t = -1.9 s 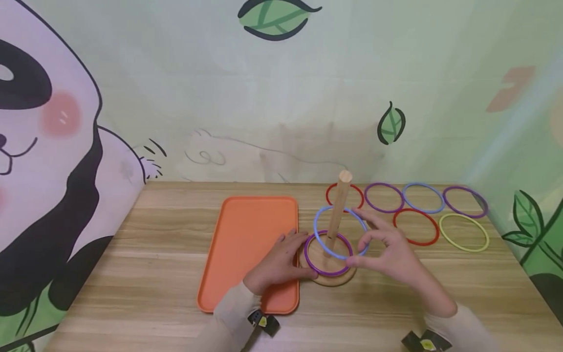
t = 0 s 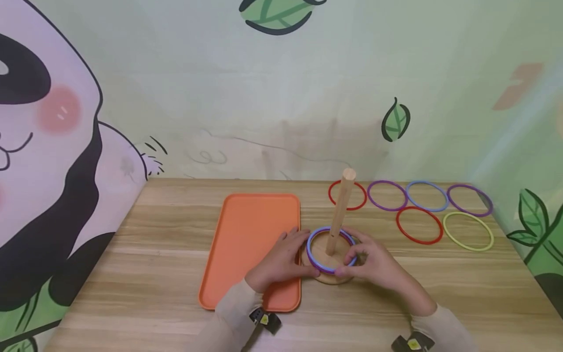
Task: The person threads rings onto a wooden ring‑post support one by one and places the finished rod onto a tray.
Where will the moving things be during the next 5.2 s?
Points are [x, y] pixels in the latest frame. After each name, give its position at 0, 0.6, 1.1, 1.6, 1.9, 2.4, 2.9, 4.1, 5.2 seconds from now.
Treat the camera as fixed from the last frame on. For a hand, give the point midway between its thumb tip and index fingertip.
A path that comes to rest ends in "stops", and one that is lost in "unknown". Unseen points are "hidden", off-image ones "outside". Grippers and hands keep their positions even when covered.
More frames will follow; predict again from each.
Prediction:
red plastic ring: [420, 225] [420, 225] [420, 225] [420, 225] [420, 225] [420, 225] [420, 225] [419, 238] [421, 233]
right hand: [334, 263] [332, 260] [331, 259] [334, 248] [353, 235] [401, 229] [409, 238] [404, 251] [410, 241]

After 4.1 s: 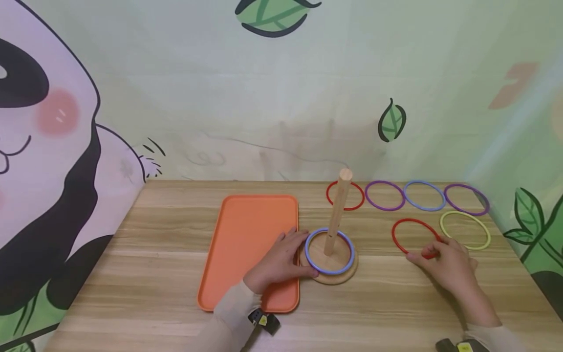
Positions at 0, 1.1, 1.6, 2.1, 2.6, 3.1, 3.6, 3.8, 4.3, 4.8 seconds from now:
red plastic ring: [416, 238] [418, 232] [415, 231] [415, 224] [416, 216] [414, 207] [416, 198] [413, 194] [408, 181] [408, 173]
right hand: [402, 251] [407, 240] [405, 238] [406, 233] [407, 226] [407, 218] [409, 211] [409, 207] [405, 196] [406, 189]

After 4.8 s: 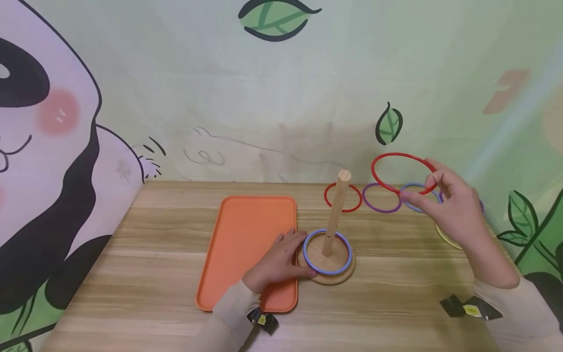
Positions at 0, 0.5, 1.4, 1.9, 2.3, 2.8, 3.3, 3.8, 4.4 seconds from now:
red plastic ring: [405, 174] [406, 166] [389, 163] [372, 169] [359, 177] [354, 188] [350, 202] [345, 216] [341, 225]
right hand: [403, 191] [404, 185] [391, 185] [377, 190] [365, 201] [359, 213] [351, 226] [344, 237] [339, 243]

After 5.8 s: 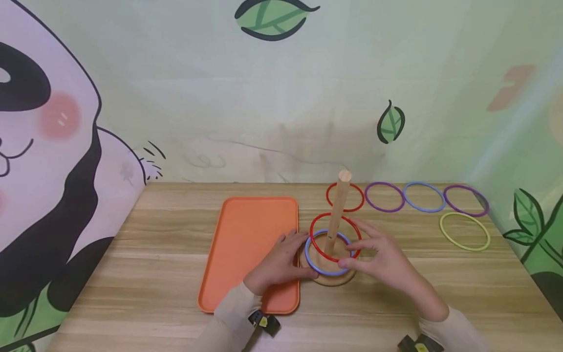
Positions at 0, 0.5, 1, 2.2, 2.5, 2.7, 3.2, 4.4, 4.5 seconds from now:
red plastic ring: [335, 238] [334, 242] [332, 248] [329, 251] stops
right hand: [335, 251] [333, 255] [332, 258] [328, 259] [328, 257] [332, 250] [376, 219] [442, 238] [441, 240]

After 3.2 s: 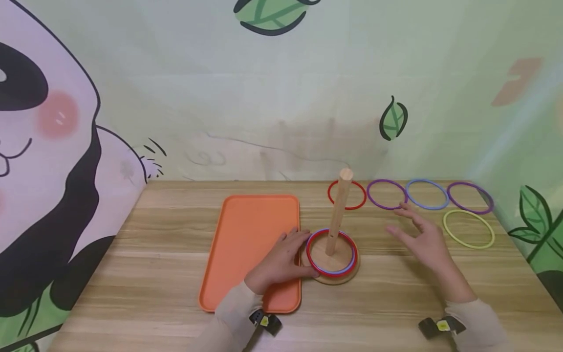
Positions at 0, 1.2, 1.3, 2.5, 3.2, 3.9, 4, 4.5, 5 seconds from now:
yellow-green plastic ring: [469, 229] [467, 229] [466, 230] [465, 220] [455, 210] [446, 209] [446, 208] [442, 205] [438, 204]
right hand: [378, 217] [446, 237] [445, 238] [444, 228] [437, 220] [432, 224] [431, 222] [430, 217] [427, 220]

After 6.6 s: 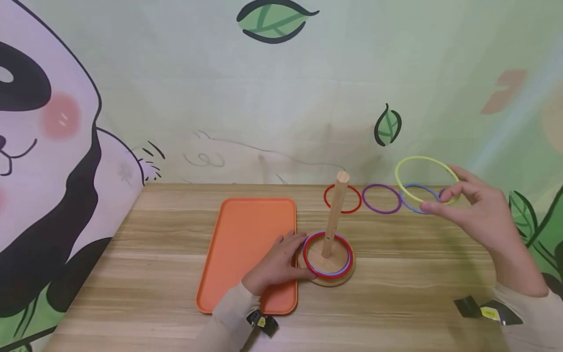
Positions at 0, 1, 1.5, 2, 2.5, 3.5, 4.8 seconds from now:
yellow-green plastic ring: [428, 181] [417, 165] [408, 159] [395, 158] [380, 165] [359, 179] [351, 195]
right hand: [419, 203] [410, 191] [401, 188] [393, 190] [379, 198] [361, 209] [354, 222]

